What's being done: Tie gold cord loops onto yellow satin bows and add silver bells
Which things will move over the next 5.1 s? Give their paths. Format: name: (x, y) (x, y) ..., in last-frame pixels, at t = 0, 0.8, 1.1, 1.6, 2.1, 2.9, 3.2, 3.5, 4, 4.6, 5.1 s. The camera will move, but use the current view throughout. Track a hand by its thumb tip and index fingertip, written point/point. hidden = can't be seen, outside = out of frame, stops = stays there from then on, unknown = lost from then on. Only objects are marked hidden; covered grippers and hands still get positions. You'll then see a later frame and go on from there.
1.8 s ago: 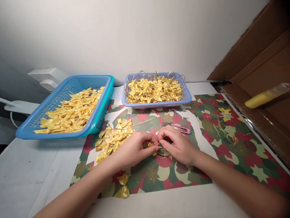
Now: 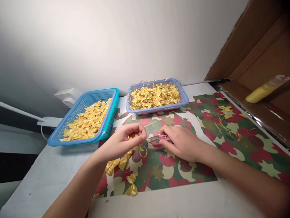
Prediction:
yellow satin bow with gold cord loop and silver bell: (138, 144) (137, 145) (138, 145) (139, 146) (139, 146) (140, 145) (140, 145) (145, 149) (151, 157) (156, 148) (157, 146)
left hand: (147, 135)/(144, 141) (148, 135)/(143, 142) (149, 138)/(145, 143) (150, 139)/(146, 145) (150, 139)/(148, 145) (151, 139)/(146, 145) (151, 137)/(147, 143) (153, 139)/(150, 144) (161, 143)/(159, 150) (159, 142)/(162, 143) (160, 143)/(161, 145)
right hand: (161, 140)/(162, 139) (164, 137)/(165, 138) (160, 140)/(161, 140) (159, 142)/(161, 142) (159, 142)/(161, 143) (161, 140)/(163, 141) (164, 135)/(165, 132) (156, 142)/(157, 148) (163, 141)/(166, 149) (162, 142)/(165, 148) (159, 141)/(160, 140)

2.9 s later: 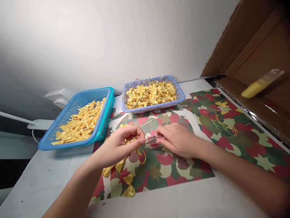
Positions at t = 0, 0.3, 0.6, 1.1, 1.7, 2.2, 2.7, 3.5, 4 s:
yellow satin bow with gold cord loop and silver bell: (135, 146) (136, 146) (141, 149) (148, 157) (153, 147) (153, 146) (152, 145) stops
pink thread snips: (159, 138) (161, 132) (160, 133) (157, 134) stops
left hand: (147, 139)/(142, 145) (147, 137)/(143, 143) (149, 139)/(146, 144) (158, 143)/(156, 150) (156, 141)/(159, 142) (157, 142)/(158, 144) (155, 140)/(157, 144) stops
right hand: (157, 139)/(160, 140) (161, 134)/(163, 130) (153, 142)/(153, 147) (159, 140)/(163, 148) (159, 141)/(162, 147) (156, 140)/(157, 139) (155, 140)/(156, 139) (157, 137)/(160, 141) (158, 138)/(160, 142)

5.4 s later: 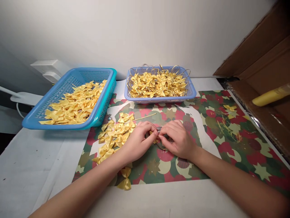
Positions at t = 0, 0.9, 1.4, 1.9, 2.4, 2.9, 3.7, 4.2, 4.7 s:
yellow satin bow with gold cord loop and silver bell: (157, 140) (157, 142) (159, 141) (159, 141) (157, 140) (158, 140) (157, 142) (164, 140) (158, 145)
left hand: (157, 132)/(157, 139) (158, 134)/(159, 142) (160, 136)/(160, 141) (160, 134)/(160, 142) (159, 136)/(159, 142) stops
right hand: (162, 134)/(163, 139) (161, 133)/(162, 138) (160, 133)/(163, 138) (160, 133)/(162, 138) (163, 134)/(164, 139) (162, 134)/(163, 134) (161, 140)/(160, 139) (161, 134)/(164, 138) (160, 145)/(160, 140)

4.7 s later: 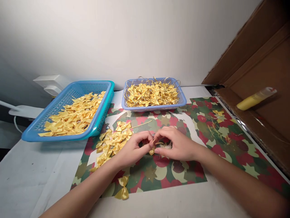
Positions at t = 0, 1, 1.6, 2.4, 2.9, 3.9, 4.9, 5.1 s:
yellow satin bow with gold cord loop and silver bell: (154, 151) (153, 154) (156, 150) (154, 145) (157, 143) stops
left hand: (155, 144)/(152, 149) (157, 146)/(156, 148) (157, 145)/(154, 150) (153, 141)/(156, 140) (155, 144)/(155, 147) (155, 145)/(154, 148) stops
right hand: (156, 150)/(156, 146) (156, 145)/(154, 145) (157, 140)/(153, 142) stops

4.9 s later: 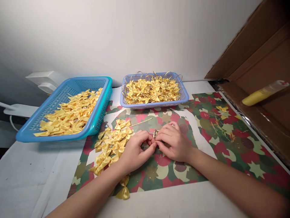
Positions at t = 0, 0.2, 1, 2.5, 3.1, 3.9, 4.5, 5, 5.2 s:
left hand: (155, 143)/(153, 148) (155, 143)/(154, 148) (155, 142)/(155, 147) (154, 139)/(153, 146) (155, 139)/(154, 145) (154, 138)/(152, 146) (154, 139)/(153, 143) (154, 138)/(156, 143) (155, 141)/(157, 142)

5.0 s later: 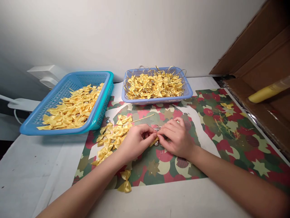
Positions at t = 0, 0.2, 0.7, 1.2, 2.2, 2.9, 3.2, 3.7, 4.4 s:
left hand: (156, 134)/(158, 138) (157, 137)/(159, 138) (155, 135)/(157, 138) (155, 136)/(153, 143) (155, 136)/(153, 142) (155, 136)/(155, 141) (155, 134)/(154, 140) (154, 137)/(153, 142) (154, 139)/(158, 139)
right hand: (159, 133)/(160, 137) (160, 132)/(160, 137) (160, 133)/(159, 137) (159, 132)/(160, 136) (158, 133)/(159, 136) (158, 133)/(160, 138) (158, 135)/(161, 139) (161, 130)/(164, 135) (160, 127)/(162, 132)

